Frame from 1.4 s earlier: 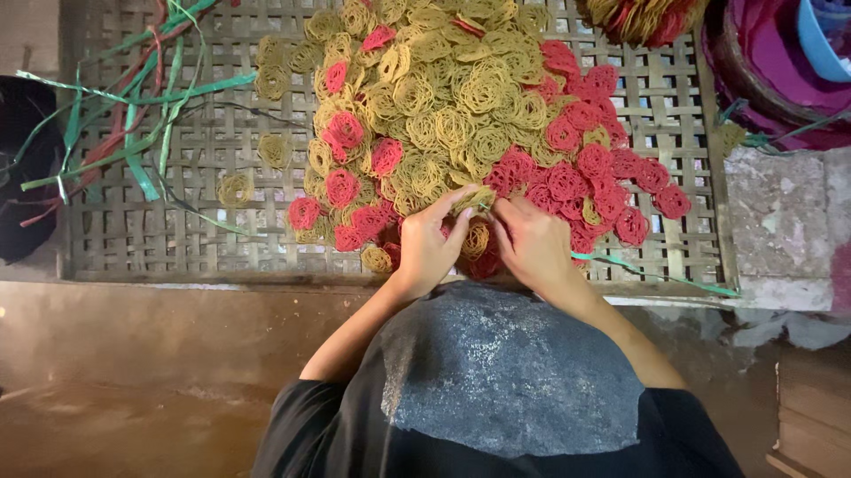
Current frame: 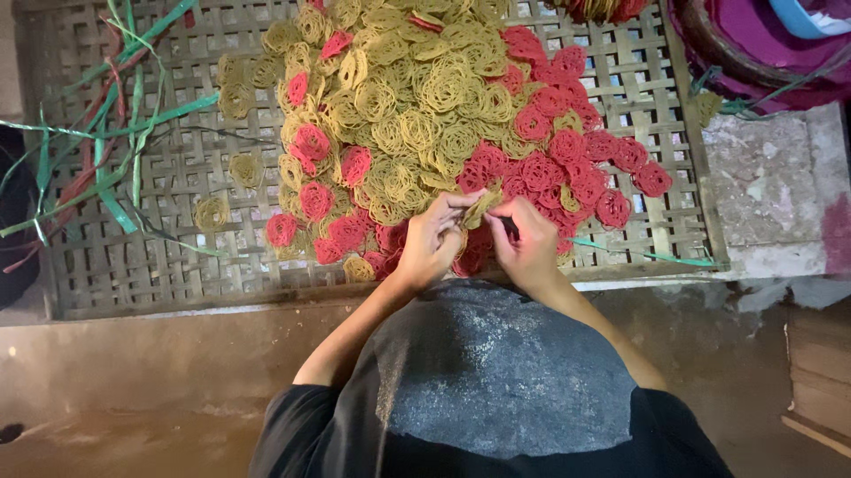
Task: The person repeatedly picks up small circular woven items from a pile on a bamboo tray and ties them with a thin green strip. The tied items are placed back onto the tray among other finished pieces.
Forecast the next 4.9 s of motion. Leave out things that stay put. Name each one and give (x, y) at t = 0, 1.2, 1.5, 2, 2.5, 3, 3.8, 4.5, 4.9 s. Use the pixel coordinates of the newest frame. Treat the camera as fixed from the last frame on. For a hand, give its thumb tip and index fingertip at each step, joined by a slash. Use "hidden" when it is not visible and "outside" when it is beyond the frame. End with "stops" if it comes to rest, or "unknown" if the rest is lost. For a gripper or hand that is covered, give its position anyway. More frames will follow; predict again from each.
thin green plastic strip: (588, 244) (575, 238) (570, 235) (551, 201) (548, 210) stops
yellow woven disc: hidden hidden hidden (439, 154) (445, 159) (441, 166) (446, 168) stops
left hand: (459, 225)/(474, 201) (479, 168)/(485, 147) (405, 112)/(409, 89) (428, 140)/(443, 131) (438, 160)/(446, 141) (436, 167)/(443, 149) (440, 167)/(452, 154) (437, 170)/(445, 153) (444, 176)/(452, 156)
right hand: (489, 216)/(495, 212) (495, 181)/(489, 186) (486, 178)/(480, 176) (458, 160)/(463, 159) (458, 174)/(465, 168) (452, 180)/(454, 170) (454, 183)/(459, 173) stops

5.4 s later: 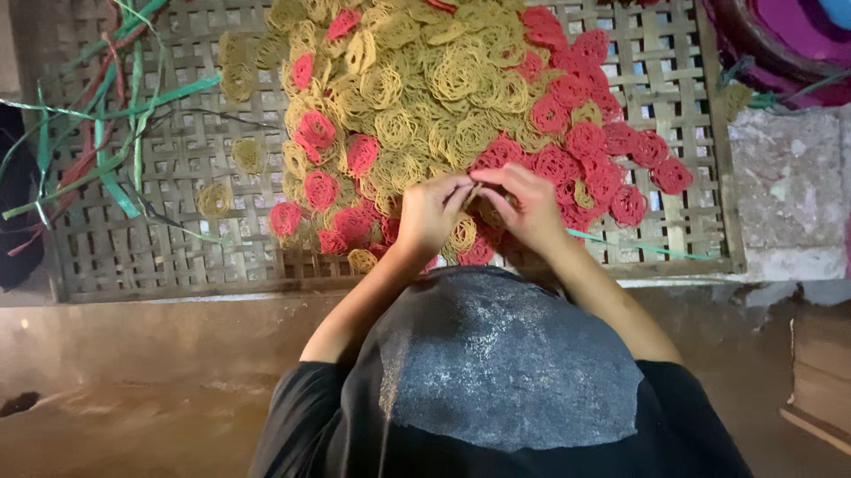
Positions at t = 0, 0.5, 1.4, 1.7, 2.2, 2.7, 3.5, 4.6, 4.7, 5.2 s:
thin green plastic strip: (578, 234) (613, 239) (588, 234) (589, 233) (585, 230) (625, 240) (573, 229) (571, 231) (575, 229) (606, 225)
yellow woven disc: (472, 194) (509, 209) hidden hidden hidden hidden hidden hidden hidden hidden
yellow woven disc: hidden hidden (471, 165) (479, 168) (481, 195) (519, 208) hidden hidden hidden hidden
yellow woven disc: hidden hidden hidden hidden hidden hidden (444, 176) (462, 173) (469, 174) (508, 200)
left hand: (469, 187)/(477, 176) (505, 186)/(512, 176) (458, 159)/(454, 151) (468, 173)/(463, 163) (470, 186)/(480, 164) (489, 181)/(490, 177) (431, 168)/(430, 149) (448, 188)/(466, 163) (451, 185)/(472, 166) (501, 183)/(512, 173)
right hand: (483, 193)/(483, 173) (537, 207)/(527, 186) (493, 187)/(492, 185) (494, 176)/(495, 174) (488, 185)/(495, 170) (540, 194)/(534, 186) (479, 194)/(482, 192) (466, 179)/(474, 178) (474, 179)/(488, 168) (525, 194)/(521, 177)

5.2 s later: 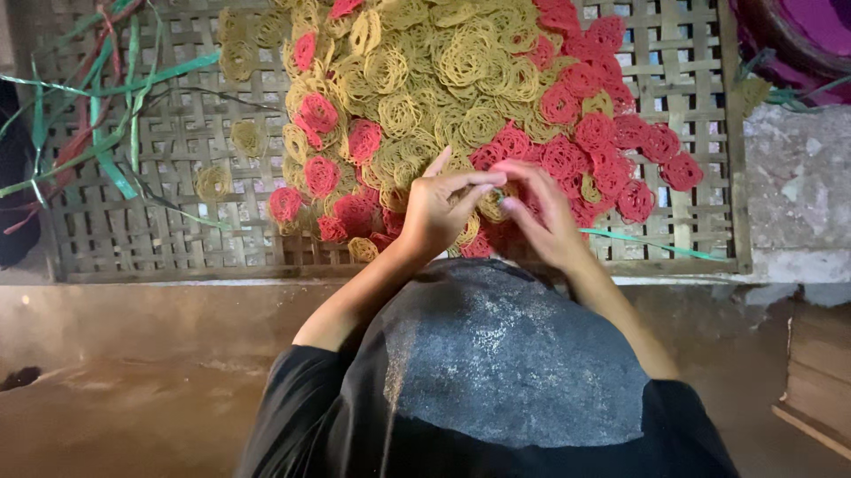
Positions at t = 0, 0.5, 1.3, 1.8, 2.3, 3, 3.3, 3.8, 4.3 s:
thin green plastic strip: (592, 232) (587, 231) (570, 245) (568, 245) (598, 245) (607, 263) (602, 259) (594, 254) (622, 253)
yellow woven disc: (465, 228) (458, 225) (449, 176) (467, 182) (499, 196) (507, 218) (502, 220) (498, 218) hidden
yellow woven disc: hidden hidden hidden hidden hidden (480, 148) (477, 155) (490, 142) (515, 205)
left hand: (489, 187)/(500, 177) (459, 226)/(473, 192) (435, 180)/(444, 164) (458, 196)/(467, 169) (496, 195)/(509, 179) (491, 143)/(485, 121) (470, 145)/(482, 122) (478, 148)/(488, 120) (495, 183)/(512, 165)
right hand: (514, 198)/(510, 181) (503, 187)/(495, 179) (479, 198)/(479, 199) (476, 191)/(480, 193) (529, 188)/(535, 166) (508, 187)/(500, 184) (492, 181)/(482, 185) (487, 178)/(477, 184) (532, 184)/(531, 156)

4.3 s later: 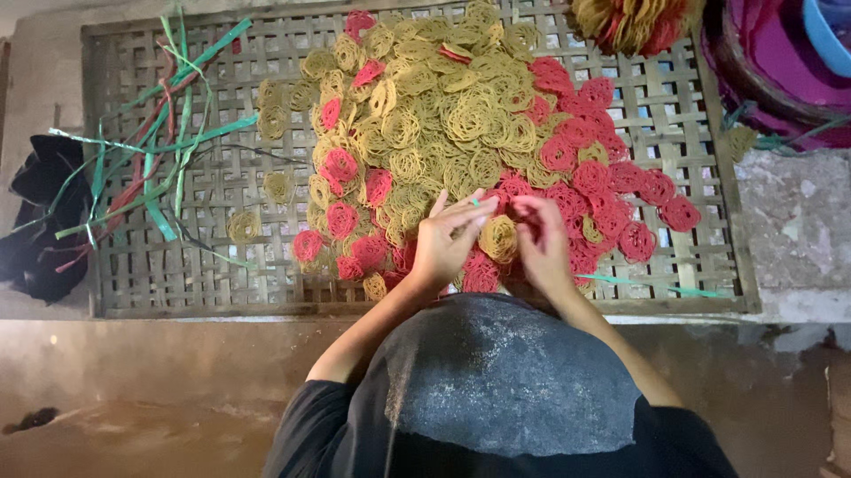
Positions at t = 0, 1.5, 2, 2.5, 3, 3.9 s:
thin green plastic strip: (589, 276) (579, 274) (575, 267) (572, 258) (569, 257) (577, 260)
red woven disc: hidden hidden hidden (471, 180) (481, 186) (501, 218)
left hand: (480, 220)/(494, 205) (384, 180)/(369, 151) (486, 205)/(480, 180) (462, 171)/(458, 176) (471, 184)/(465, 182) (495, 215)/(502, 195)
right hand: (512, 220)/(510, 197) (495, 217)/(495, 213) (509, 218)/(508, 216) (492, 201)/(493, 203) (490, 199)/(493, 202) (509, 207)/(509, 206)

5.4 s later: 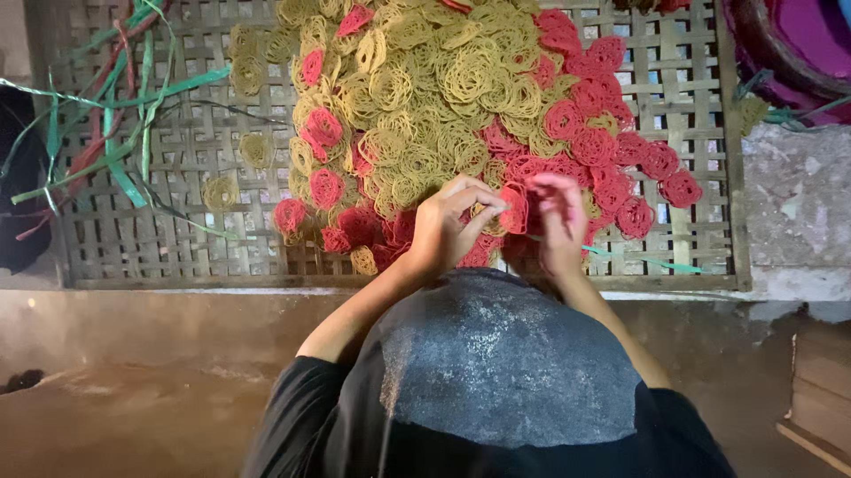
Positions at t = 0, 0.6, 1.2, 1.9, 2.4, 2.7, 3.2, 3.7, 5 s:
thin green plastic strip: (593, 250) (598, 265) (581, 252) (582, 244) (572, 248) (571, 251) (580, 254) (602, 255) (551, 265)
red woven disc: (512, 210) (492, 232) (487, 218) (498, 215) (493, 222) (491, 222) hidden hidden hidden
red woven disc: hidden hidden (495, 165) (502, 174) (493, 186) (489, 190) (503, 218) (508, 219) hidden
left hand: (499, 211)/(497, 203) (533, 174)/(529, 155) (487, 172)/(500, 150) (494, 180)/(498, 162) (484, 193)/(486, 176) (473, 196)/(485, 184) (491, 204)/(500, 193) (491, 200)/(497, 198) (408, 243)/(401, 202)
right hand: (538, 192)/(531, 178) (526, 217)/(520, 211) (497, 181)/(492, 183) (509, 185)/(513, 193) (500, 191)/(502, 198) (497, 194)/(497, 197) (506, 208)/(505, 209) (534, 200)/(536, 182) (473, 229)/(473, 226)

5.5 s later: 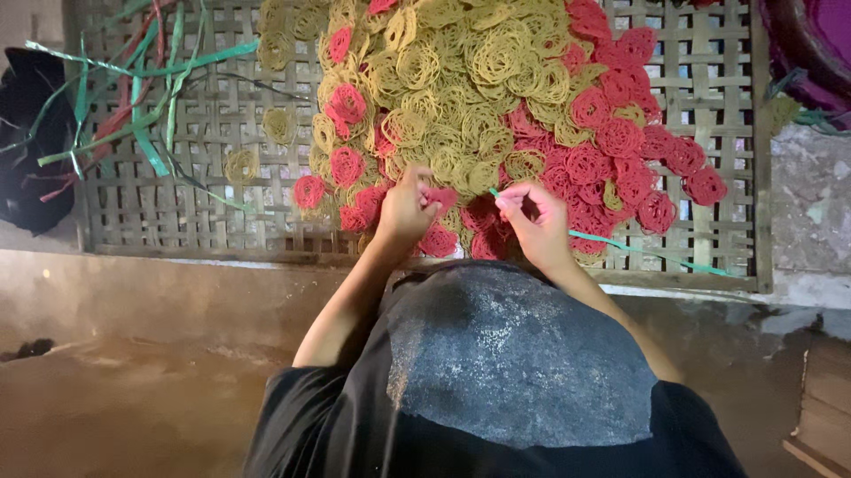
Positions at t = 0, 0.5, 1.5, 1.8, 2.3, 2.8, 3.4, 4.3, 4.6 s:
thin green plastic strip: (582, 235) (582, 235) (599, 235) (642, 246) (618, 248) (553, 213) (510, 176) (506, 184) (525, 176)
red woven disc: (437, 199) (475, 174) (519, 184) (534, 200) (521, 197) (511, 194) (504, 184) (498, 191) (500, 193)
yellow woven disc: hidden hidden hidden hidden hidden hidden (494, 118) (503, 144) (512, 163)
left hand: (440, 205)/(434, 179) (459, 172)/(476, 158) (504, 187)/(516, 178) (515, 190)/(526, 186) (523, 221)/(526, 186) (514, 73)/(514, 23) (476, 111)/(484, 97) (484, 148)/(500, 130) (492, 162)/(506, 152)
right hand: (500, 200)/(501, 200) (488, 196)/(494, 199) (517, 188)/(517, 192) (570, 179)/(574, 161) (516, 206)/(507, 200) (547, 173)/(548, 169) (504, 146)/(512, 157) (499, 155)/(506, 162) (513, 166)/(511, 151)

